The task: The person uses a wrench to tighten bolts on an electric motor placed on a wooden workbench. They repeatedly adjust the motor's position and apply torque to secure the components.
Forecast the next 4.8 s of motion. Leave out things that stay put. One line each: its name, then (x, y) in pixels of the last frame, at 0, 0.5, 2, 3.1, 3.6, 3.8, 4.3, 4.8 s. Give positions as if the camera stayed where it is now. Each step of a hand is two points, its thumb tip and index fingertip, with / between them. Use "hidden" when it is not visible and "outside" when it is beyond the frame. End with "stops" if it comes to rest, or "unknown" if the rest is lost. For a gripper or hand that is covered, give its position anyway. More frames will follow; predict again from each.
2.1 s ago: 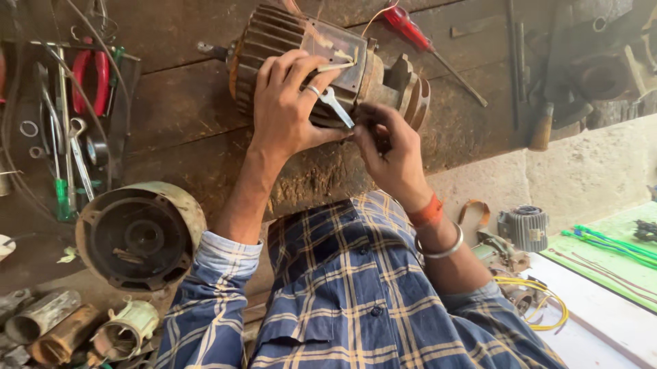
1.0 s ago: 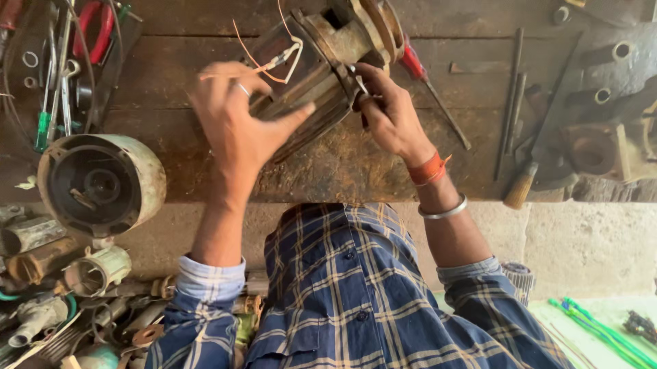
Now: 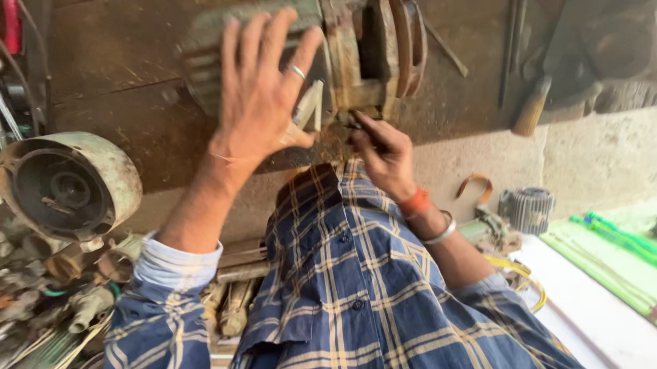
finned electric motor with pump flange: (298, 56) (311, 68) (331, 69) (333, 82) (329, 74) (323, 71) (328, 79) (323, 78)
small steel open-end wrench: (355, 125) (354, 125) (374, 117) (374, 138) (373, 135) (373, 134) stops
left hand: (312, 145)/(309, 32) (321, 125)/(308, 8) (350, 117)/(340, 28) (355, 141)/(339, 42) (342, 94)/(340, 38) (344, 109)/(338, 40) (343, 118)/(337, 46) (346, 117)/(338, 45)
right hand: (359, 133)/(355, 112) (355, 132)/(357, 109) (374, 132)/(378, 114) (378, 148)/(381, 127) (371, 140)/(372, 127) (380, 131)/(381, 141) (369, 139)/(374, 119) (372, 140)/(375, 121)

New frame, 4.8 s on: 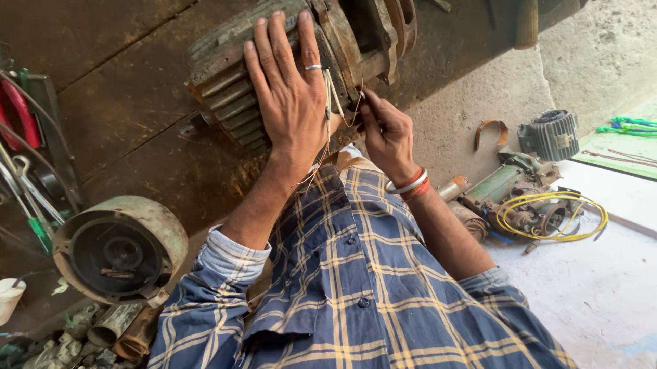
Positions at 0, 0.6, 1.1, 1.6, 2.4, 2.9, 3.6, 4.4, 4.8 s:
finned electric motor with pump flange: (296, 62) (292, 60) (301, 55) (297, 64) (298, 60) (289, 60) (310, 58) (317, 59) (322, 72)
small steel open-end wrench: (363, 98) (362, 97) (360, 96) (361, 97) (362, 100) (366, 95) (371, 88) (368, 99) (372, 105)
left hand: (333, 96)/(297, 19) (319, 64)/(296, 13) (334, 105)/(295, 10) (309, 56)/(296, 15) (328, 102)/(295, 16) (319, 55)/(288, 0) (350, 105)/(291, 14) (353, 112)/(293, 17) (353, 114)/(309, 33)
right hand: (365, 110)/(362, 89) (368, 101)/(372, 111) (364, 108)/(360, 83) (368, 119)/(368, 112) (366, 110)/(361, 87) (362, 104)/(367, 86) (373, 96)/(367, 78) (377, 100)/(371, 89) (380, 113)/(375, 104)

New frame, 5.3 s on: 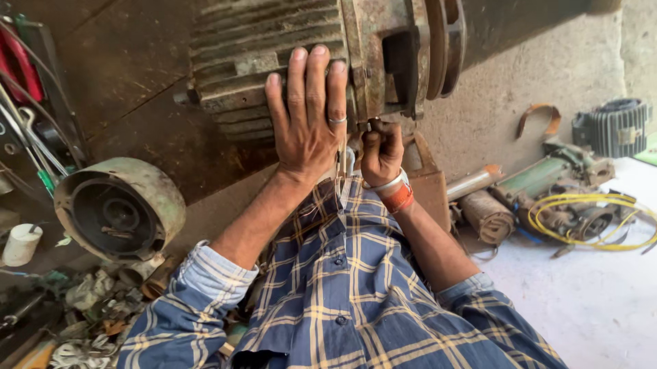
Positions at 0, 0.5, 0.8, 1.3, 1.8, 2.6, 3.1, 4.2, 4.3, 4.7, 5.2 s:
finned electric motor with pump flange: (318, 62) (333, 65) (333, 59) (341, 58) (338, 65) (328, 81) (317, 74) (345, 51) (355, 53) (367, 51) (375, 22)
small steel open-end wrench: (370, 129) (376, 125) (378, 144) (375, 123) (381, 122) (375, 138) hidden (374, 113) (377, 112) hidden hidden
left hand: (328, 85)/(333, 65) (325, 73)/(338, 45) (320, 72)/(344, 46) (326, 67)/(355, 53) (327, 78)/(352, 56) (337, 95)/(347, 78) (329, 90)/(337, 64) (353, 79)/(353, 13) (361, 68)/(364, 22) (368, 68)/(379, 39) (385, 63)/(390, 33)
right hand: (369, 131)/(370, 127) (371, 126)/(373, 117) (382, 137)/(378, 123) (380, 125)/(374, 114) (386, 131)/(383, 114) (372, 135)/(369, 132) (374, 121)/(373, 118) (379, 117)/(377, 109) (380, 115)/(381, 110) (382, 113)/(384, 112) (388, 109)/(391, 111)

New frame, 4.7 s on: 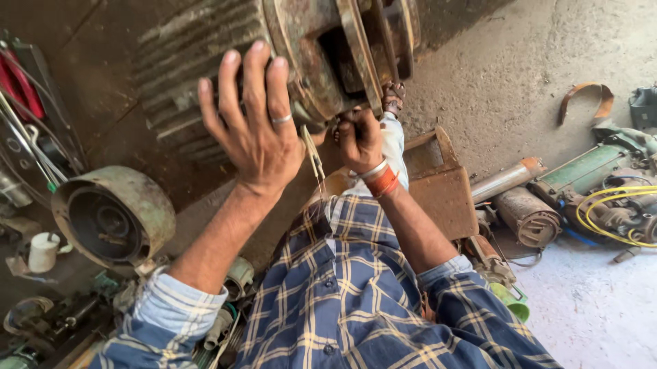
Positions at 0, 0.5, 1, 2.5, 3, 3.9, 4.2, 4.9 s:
finned electric motor with pump flange: (272, 72) (272, 41) (268, 72) (215, 131) (215, 120) (210, 116) (201, 115) (204, 105)
small steel open-end wrench: hidden hidden hidden hidden hidden (167, 5) (175, 6) (192, 9)
left hand: (283, 87)/(276, 60) (299, 80)/(284, 52) (280, 88)/(277, 56) (272, 119)/(202, 66) (266, 110)/(197, 56) (296, 132)/(205, 56) (287, 129)/(218, 53) (244, 78)/(212, 54)
right hand: (346, 121)/(347, 120) (348, 117)/(351, 119) (345, 124)/(347, 119) (193, 23)/(210, 13) outside outside (235, 81)/(207, 69) outside

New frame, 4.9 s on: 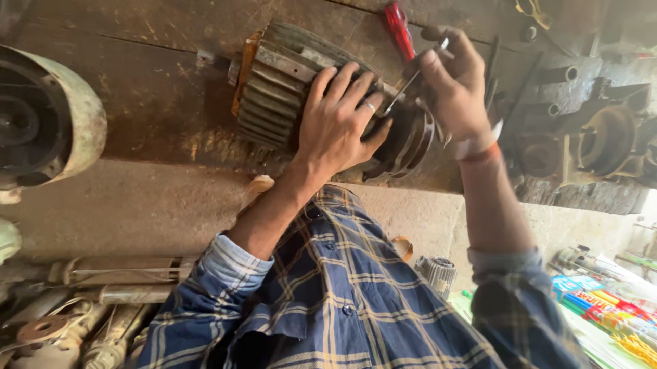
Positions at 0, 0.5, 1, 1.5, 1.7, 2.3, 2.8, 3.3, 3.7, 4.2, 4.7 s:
finned electric motor with pump flange: (334, 103) (326, 105) (325, 97) (319, 96) (319, 93) (320, 89) (320, 93) (322, 90) (316, 86) (322, 85) (322, 77)
small steel open-end wrench: (415, 77) (400, 126) (417, 68) (391, 124) (388, 130) (400, 115) (449, 72) (419, 51) (399, 105) (461, 79) (418, 87)
left hand: (389, 119)/(376, 90) (389, 121)/(375, 87) (390, 109)/(377, 83) (396, 116)/(375, 82) (393, 105)/(378, 79) (392, 110)/(380, 77) (392, 104)/(377, 77) (395, 103)/(380, 74) (384, 107)/(379, 73) (399, 94)/(380, 61) (391, 88)/(381, 57)
right hand: (432, 59)/(436, 40) (398, 138)/(396, 137) (410, 63)/(415, 42) (393, 141)/(393, 130) (400, 140)/(393, 136) (397, 130)/(404, 133) (451, 62)/(483, 36) (430, 40)/(449, 7) (402, 119)/(403, 123) (447, 70)/(476, 53) (416, 80)/(424, 76)

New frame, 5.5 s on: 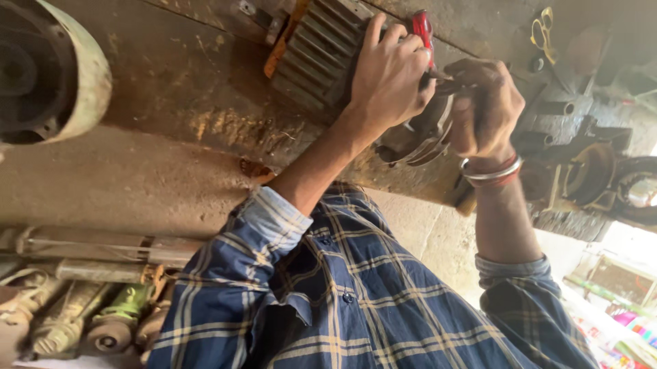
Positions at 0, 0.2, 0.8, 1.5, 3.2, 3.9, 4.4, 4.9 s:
finned electric motor with pump flange: (359, 74) (359, 78) (360, 93) (370, 88) (364, 90) (363, 67) (362, 100) (358, 101)
small steel open-end wrench: (457, 84) (450, 78) (437, 66) (482, 86) hidden (504, 92) (480, 113) (448, 105)
left hand: (432, 83)/(420, 63) (430, 85)/(419, 58) (429, 99)/(418, 77) (437, 105)/(420, 84) (426, 91)/(411, 79) (433, 110)/(418, 83) (426, 117)/(418, 98) (423, 113)/(416, 95)
right hand: (468, 87)/(468, 75) (482, 46)/(469, 67) (475, 6)/(464, 28) (552, 72)/(508, 80) unknown

